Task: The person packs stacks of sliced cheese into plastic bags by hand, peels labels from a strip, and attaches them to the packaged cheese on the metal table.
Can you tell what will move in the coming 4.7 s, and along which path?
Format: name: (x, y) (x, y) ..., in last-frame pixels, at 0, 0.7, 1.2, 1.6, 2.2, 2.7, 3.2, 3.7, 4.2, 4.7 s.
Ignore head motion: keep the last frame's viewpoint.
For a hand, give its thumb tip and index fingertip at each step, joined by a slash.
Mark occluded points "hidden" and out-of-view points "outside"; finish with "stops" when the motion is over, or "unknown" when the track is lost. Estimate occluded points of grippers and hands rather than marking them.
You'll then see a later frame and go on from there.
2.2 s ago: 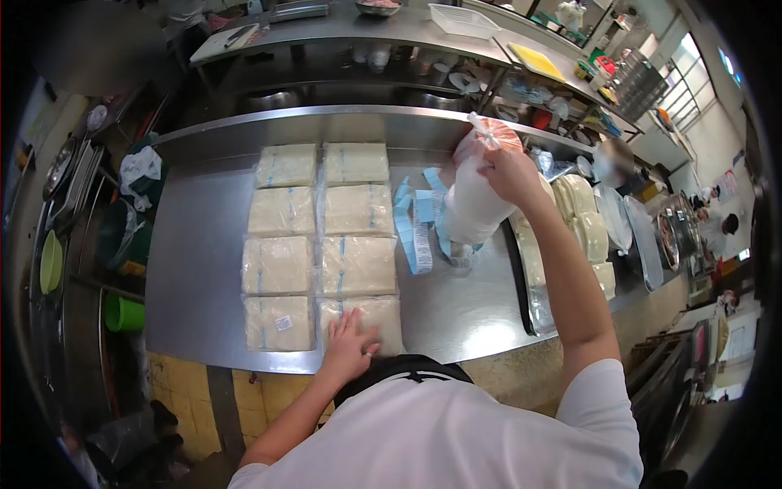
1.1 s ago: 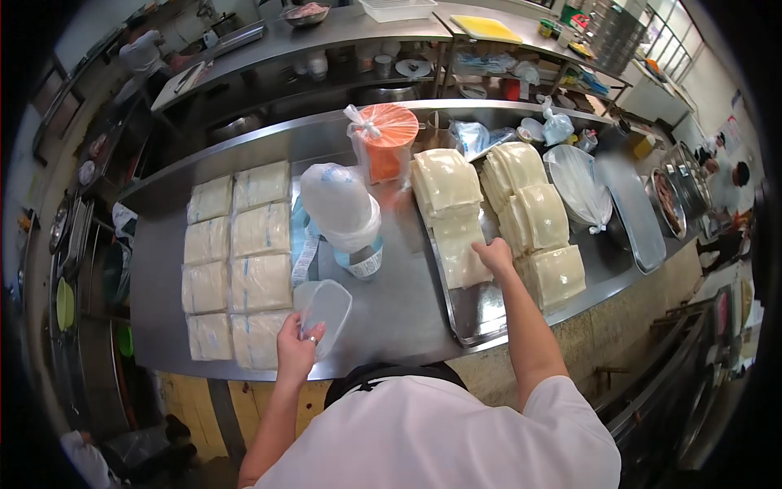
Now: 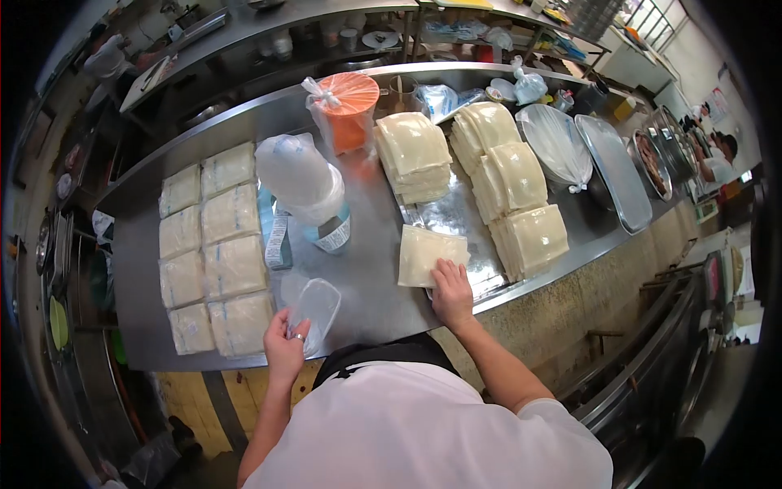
clear plastic bag: (310, 311) (300, 324) (299, 328) (281, 305) (267, 295) (281, 318) (276, 336) (348, 318) (343, 310) (349, 317)
stack of cheese slices: (433, 257) (425, 241) (426, 248) (335, 324) (302, 330) (316, 327) (290, 345) (366, 313) (353, 301) (356, 313)
left hand: (305, 321)/(297, 309) (304, 345)/(292, 320) (298, 341)/(294, 328) (265, 303)/(264, 294) (263, 329)/(264, 307) (292, 358)/(288, 353) (330, 332)/(333, 319) (349, 358)/(343, 357) (367, 363)/(362, 365) (386, 375)/(375, 380)
right hand: (439, 284)/(436, 270) (449, 248)/(439, 230) (464, 261)/(444, 232) (368, 323)/(346, 300) (312, 326)/(303, 307) (317, 329)/(324, 309) (304, 345)/(300, 327) (370, 309)/(368, 290) (355, 298)/(351, 293) (359, 312)/(351, 304)

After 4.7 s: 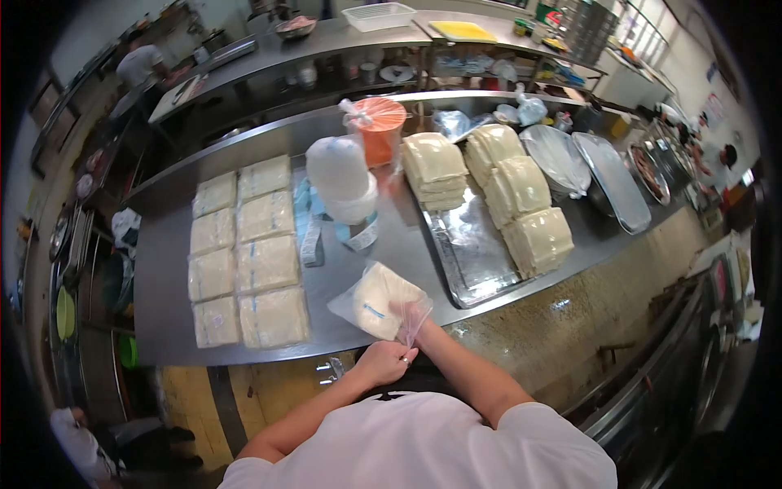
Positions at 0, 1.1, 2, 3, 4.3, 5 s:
clear plastic bag: (380, 303) (399, 318) (382, 309) (354, 303) (408, 291) (361, 312)
stack of cheese slices: (386, 301) (398, 315) (383, 305) (360, 299) (402, 282) (362, 305)
left hand: (416, 353)/(404, 362) (370, 306)/(361, 295) (336, 320)/(331, 320) (381, 358)/(379, 361) (337, 329)/(340, 334) (372, 346)/(367, 342)
right hand: (388, 300)/(380, 295) (403, 319)/(393, 310) (397, 305)/(395, 293) (368, 297)/(363, 296) (400, 293)/(407, 276) (370, 326)/(372, 296)

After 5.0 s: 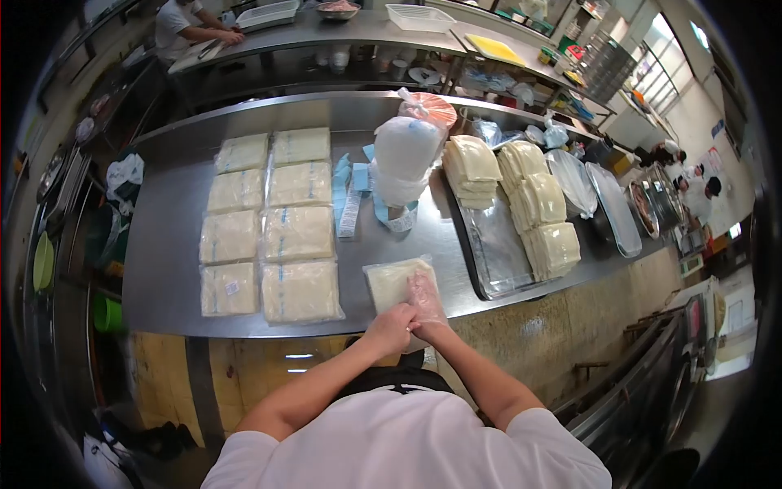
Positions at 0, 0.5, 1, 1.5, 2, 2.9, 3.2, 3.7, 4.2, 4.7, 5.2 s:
clear plastic bag: (402, 291) (414, 285) (414, 289) (413, 287) (420, 292) (418, 289) (412, 292) (411, 288) (385, 272) (295, 303) (249, 303)
stack of cheese slices: (398, 286) (405, 284) (408, 284) (410, 282) (418, 286) (414, 283) (409, 285) (411, 286) (385, 272) (295, 303) (249, 303)
left hand: (416, 325)/(412, 320) (431, 312)/(428, 309) (423, 304)/(417, 301) (389, 293)/(388, 279) (427, 274)/(424, 251) (412, 327)/(395, 328) (417, 321)/(420, 327) (448, 326)/(439, 293) (384, 287)/(379, 282) (263, 299)/(285, 292) (219, 319)/(234, 312)
right hand: (404, 308)/(410, 278) (395, 286)/(411, 263) (403, 296)/(417, 269) (398, 308)/(415, 278) (434, 328)/(444, 299) (470, 305)/(475, 294) (460, 311)/(463, 318) (444, 286)/(451, 267) (404, 255)/(405, 247) (283, 270)/(293, 258) (244, 275)/(253, 273)

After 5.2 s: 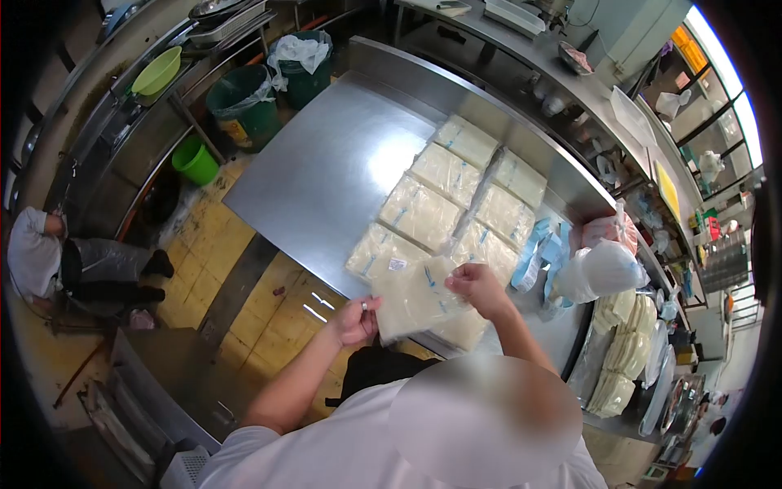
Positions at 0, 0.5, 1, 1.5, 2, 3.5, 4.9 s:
clear plastic bag: (415, 298) (395, 263) stops
stack of cheese slices: (415, 298) (395, 263) stops
blue-backed label strip: (529, 263) (529, 263) (529, 263) (532, 257) (546, 288) (523, 281) (523, 274)
small white label: hidden hidden hidden hidden hidden (513, 312) (494, 317)
left hand: (377, 294)/(392, 294) (367, 243)/(363, 239) (409, 280)/(407, 251) (469, 296)/(467, 272) (541, 330)/(540, 306) (515, 297)/(514, 304) (522, 281)/(520, 293)
right hand: (446, 282)/(450, 282) (413, 282)/(421, 281) (475, 299)/(479, 292) (524, 273)/(526, 272) (564, 295)/(554, 298) (523, 315)/(528, 312) (523, 302)/(535, 289)

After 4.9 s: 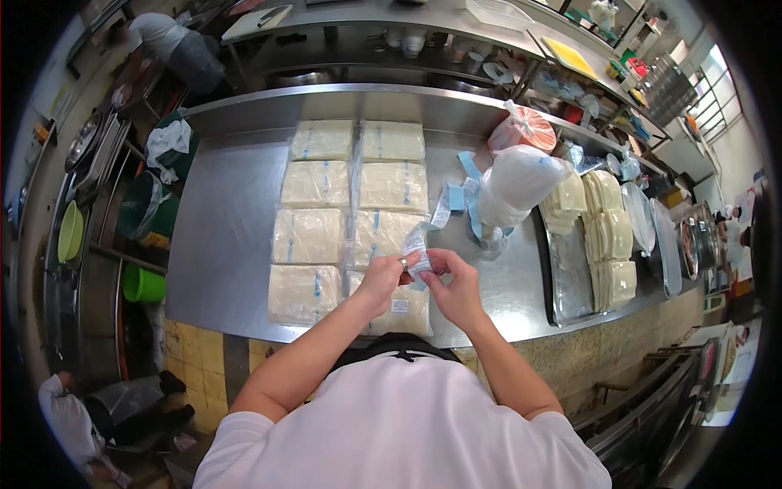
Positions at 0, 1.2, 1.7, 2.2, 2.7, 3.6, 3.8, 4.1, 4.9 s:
blue-backed label strip: (418, 242) (446, 226) (446, 214) (439, 230) (437, 231) (421, 205) (412, 227) (410, 227) (424, 209)
small white label: (418, 268) (403, 235) stops
small white label: hidden hidden hidden (431, 267) (431, 276) (404, 229) (386, 180) (378, 181) (380, 183)
left hand: (414, 252)/(421, 264) (449, 307)/(436, 316) (450, 303)/(434, 319) (431, 263)/(436, 277) (432, 259)/(438, 271) (402, 235)/(411, 244) (410, 247)/(418, 259) (416, 257)/(421, 273) (415, 243)/(423, 252)
right hand: (424, 275)/(429, 254) (406, 232)/(412, 230) (425, 241)/(418, 233) (439, 276)/(443, 256) (438, 283)/(440, 273) (407, 232)/(411, 228) (388, 180)/(393, 182) (380, 182)/(388, 176) (424, 253)/(427, 231)

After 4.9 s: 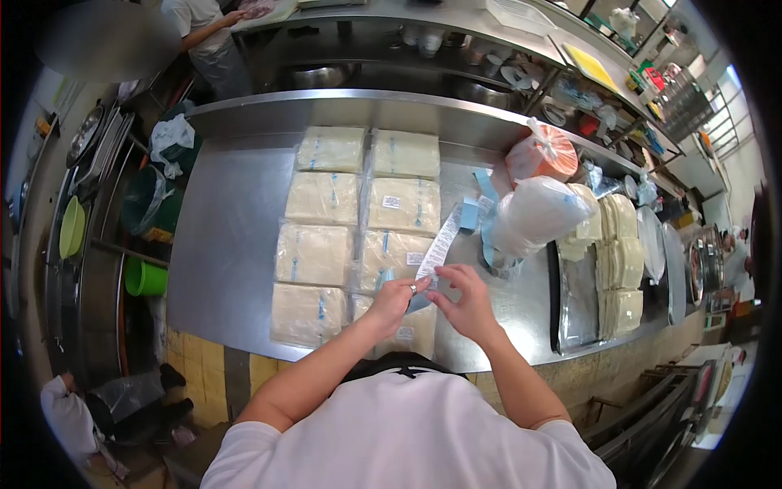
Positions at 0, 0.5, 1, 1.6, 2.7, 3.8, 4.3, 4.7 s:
blue-backed label strip: (439, 248) (446, 261) (432, 248) (428, 251) (440, 247) (418, 265) (405, 262) (403, 265)
small white label: (425, 282) (429, 304) (404, 298) (418, 149) stops
small white label: hidden hidden hidden hidden (429, 280) (390, 296) (351, 156) (333, 148)
left hand: (425, 278)/(434, 286) (427, 286)/(435, 296) (401, 264)/(415, 269) (409, 280)/(420, 289) (418, 276)/(428, 280) (394, 285)/(405, 287) (387, 287)/(391, 297) (389, 291)/(393, 297)
right hand: (435, 292)/(440, 270) (435, 309)/(437, 302) (415, 307)/(415, 302) (416, 150)/(421, 149) (427, 290)/(434, 272) (400, 307)/(398, 304) (352, 153)/(355, 156) (339, 143)/(339, 144)

